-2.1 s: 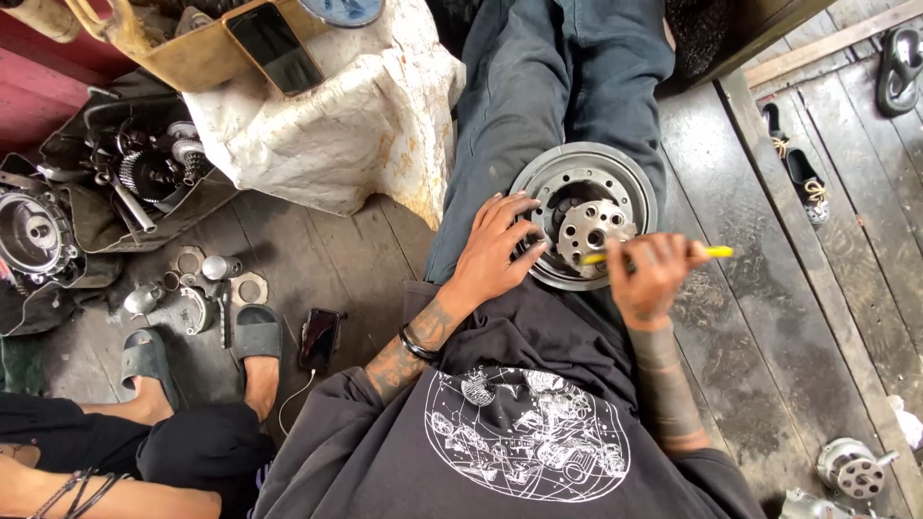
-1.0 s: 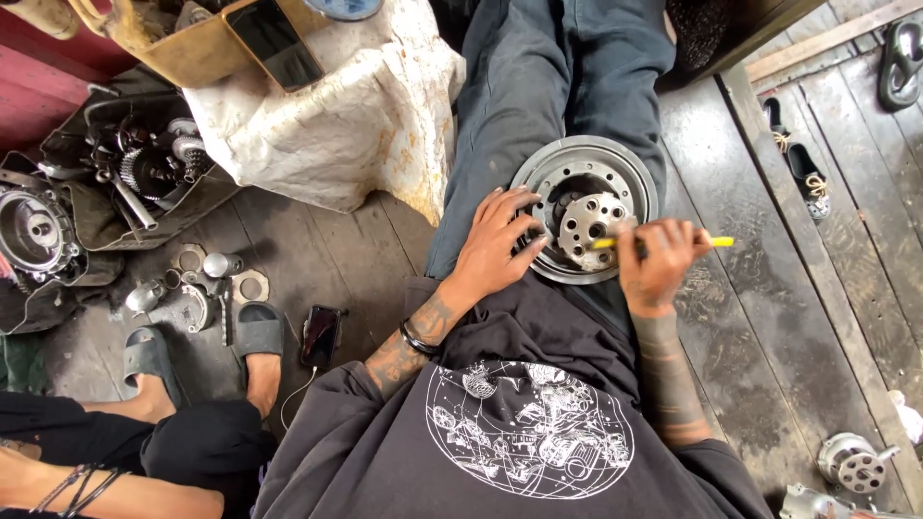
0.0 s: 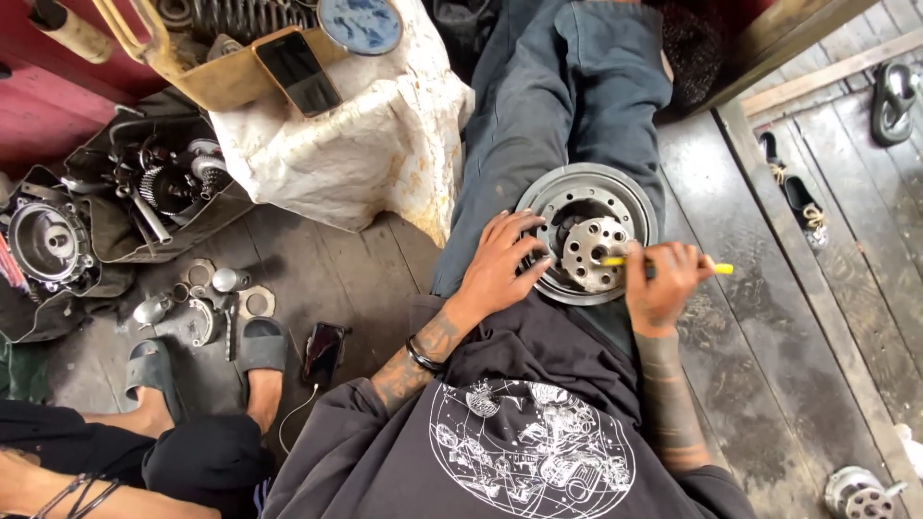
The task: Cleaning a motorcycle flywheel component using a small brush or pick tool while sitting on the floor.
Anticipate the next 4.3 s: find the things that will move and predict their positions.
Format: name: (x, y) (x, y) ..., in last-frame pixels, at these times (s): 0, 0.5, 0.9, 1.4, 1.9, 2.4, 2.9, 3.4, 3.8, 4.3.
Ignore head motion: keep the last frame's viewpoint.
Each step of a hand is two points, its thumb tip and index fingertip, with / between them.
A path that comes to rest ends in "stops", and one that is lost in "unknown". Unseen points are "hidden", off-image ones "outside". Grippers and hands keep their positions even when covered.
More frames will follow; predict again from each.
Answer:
yellow-handled brush: (666, 265) (667, 270) (651, 274) (657, 268) (664, 278) (670, 272) (648, 282) (679, 266) (670, 275) (669, 271)
left hand: (550, 260)/(545, 253) (550, 260)/(545, 252) (550, 260)/(544, 253) (481, 248)/(482, 247) (443, 289)/(443, 287) (551, 281)/(533, 229) (543, 275)/(540, 245) (545, 269)/(542, 252) stops
right hand: (630, 240)/(639, 261) (632, 244)/(635, 266) (609, 248)/(619, 273) (619, 244)/(631, 265) (629, 251)/(636, 273) (636, 245)/(644, 265) (601, 263)/(614, 279) (641, 237)/(649, 255) (633, 248)/(639, 264) (626, 246)/(636, 267)

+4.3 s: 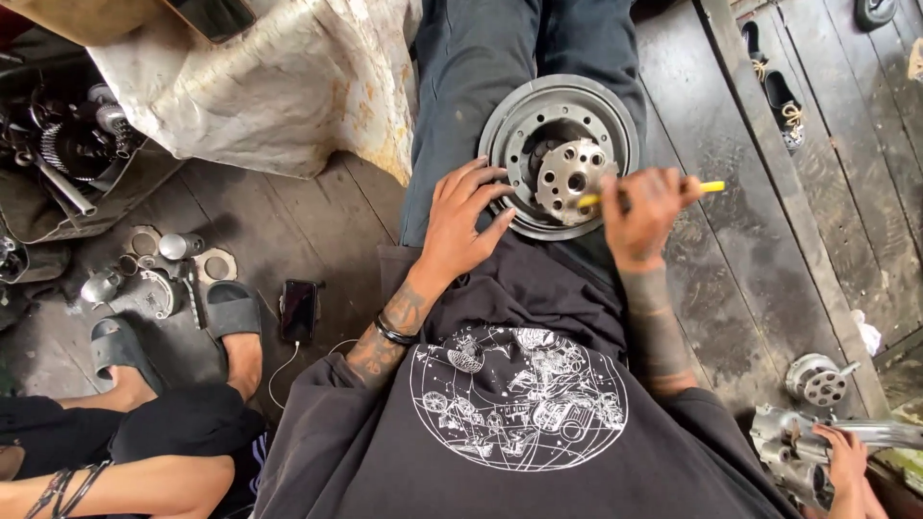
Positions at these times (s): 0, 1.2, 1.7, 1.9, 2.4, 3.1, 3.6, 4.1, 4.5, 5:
yellow-handled brush: (650, 193) (652, 157) (604, 179) (653, 152) (621, 173) (643, 157) (604, 178) (628, 163) (648, 178) (619, 179)
right hand: (605, 170)/(616, 192) (596, 141)/(613, 154) (544, 176)/(560, 183) (601, 128)/(617, 141) (553, 160)/(572, 172) (582, 141)/(608, 157) (543, 179)/(567, 183) (571, 161)/(590, 169) (592, 157)/(612, 173) (556, 177)/(577, 183)

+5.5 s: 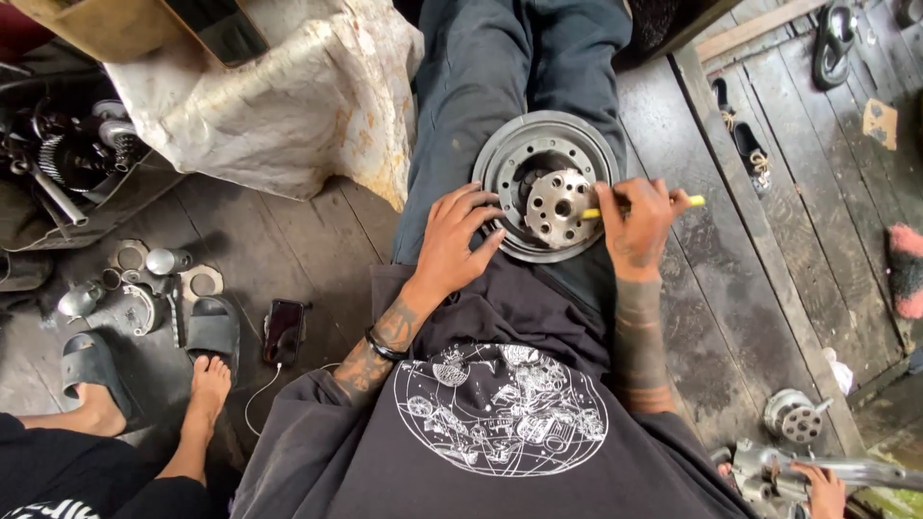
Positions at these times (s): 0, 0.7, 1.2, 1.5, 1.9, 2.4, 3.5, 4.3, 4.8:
yellow-handled brush: (643, 208) (640, 214) (625, 221) (618, 225) (638, 214) (631, 212) (637, 199) (648, 178) (598, 190)
right hand: (597, 180)/(613, 195) (587, 190)/(599, 202) (574, 203)/(585, 216) (571, 206)/(582, 219) (591, 188)/(603, 201) (578, 195)/(590, 205) (583, 176)/(597, 188) (592, 156)/(605, 165) (536, 182)/(556, 192)

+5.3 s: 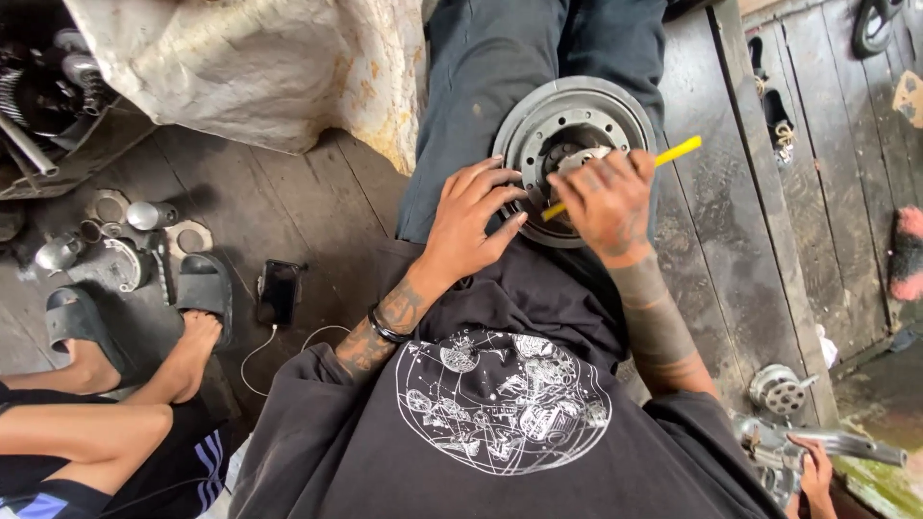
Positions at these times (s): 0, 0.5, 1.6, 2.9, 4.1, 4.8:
yellow-handled brush: (622, 179) (667, 210) (643, 238) (646, 298) (634, 281) (600, 232)
right hand: (548, 173)/(569, 183) (628, 180)/(641, 196) (627, 260)/(638, 251) (653, 320)/(640, 271) (638, 313)/(630, 265) (598, 258)/(598, 210)

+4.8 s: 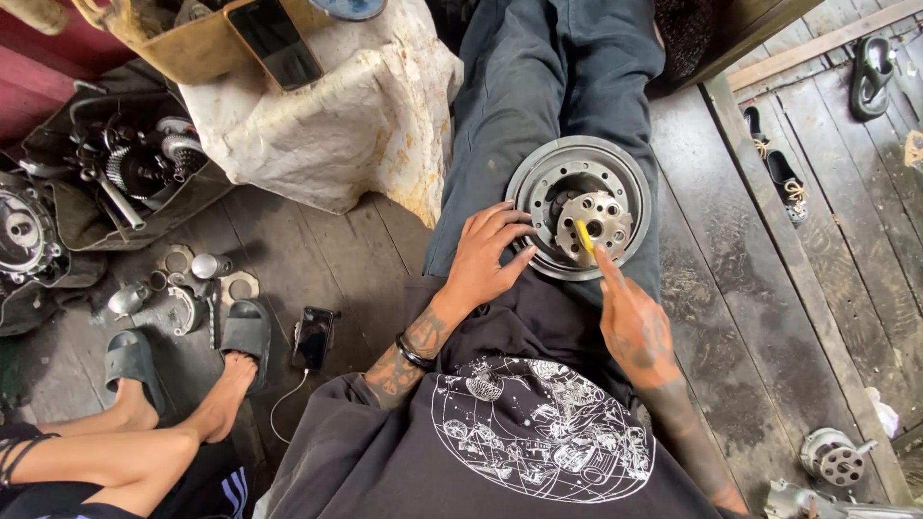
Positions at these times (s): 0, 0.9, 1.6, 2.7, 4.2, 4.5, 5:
yellow-handled brush: (601, 265) (576, 249) (602, 267) (588, 242) (637, 286) (642, 244) (631, 261)
right hand: (602, 289)/(598, 246) (586, 277)/(573, 233) (608, 292)/(595, 261) (596, 261)/(591, 231) (643, 313)/(638, 273) (652, 270)/(646, 228) (637, 288)/(632, 249)

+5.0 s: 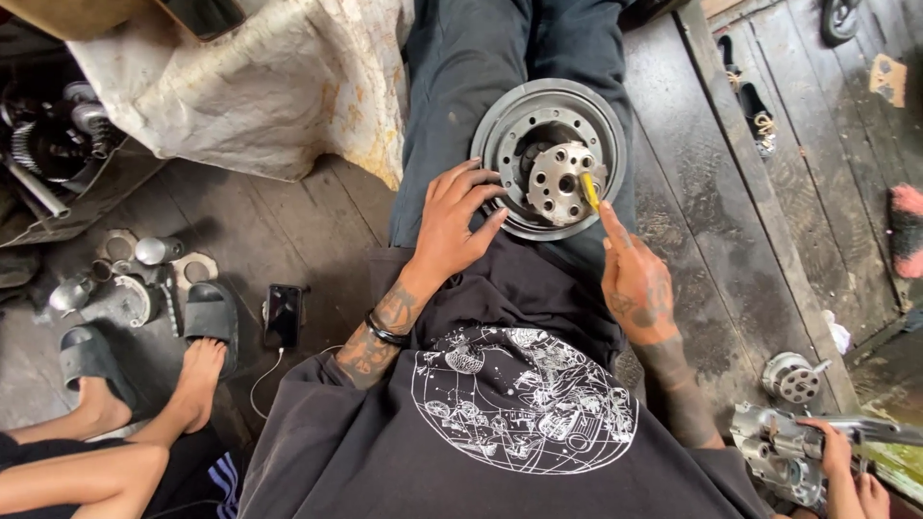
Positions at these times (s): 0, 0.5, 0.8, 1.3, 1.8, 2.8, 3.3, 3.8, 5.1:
yellow-handled brush: (606, 216) (593, 173) (608, 191) (595, 190) (564, 208) (585, 210) (607, 193) (646, 184) (590, 208)
right hand: (612, 245)/(607, 204) (605, 207)/(596, 163) (616, 219)/(610, 177) (597, 215)/(599, 190) (574, 235)/(569, 192) (593, 235)/(587, 197) (605, 208)/(607, 198) (640, 192)/(649, 186) (589, 200)/(593, 202)

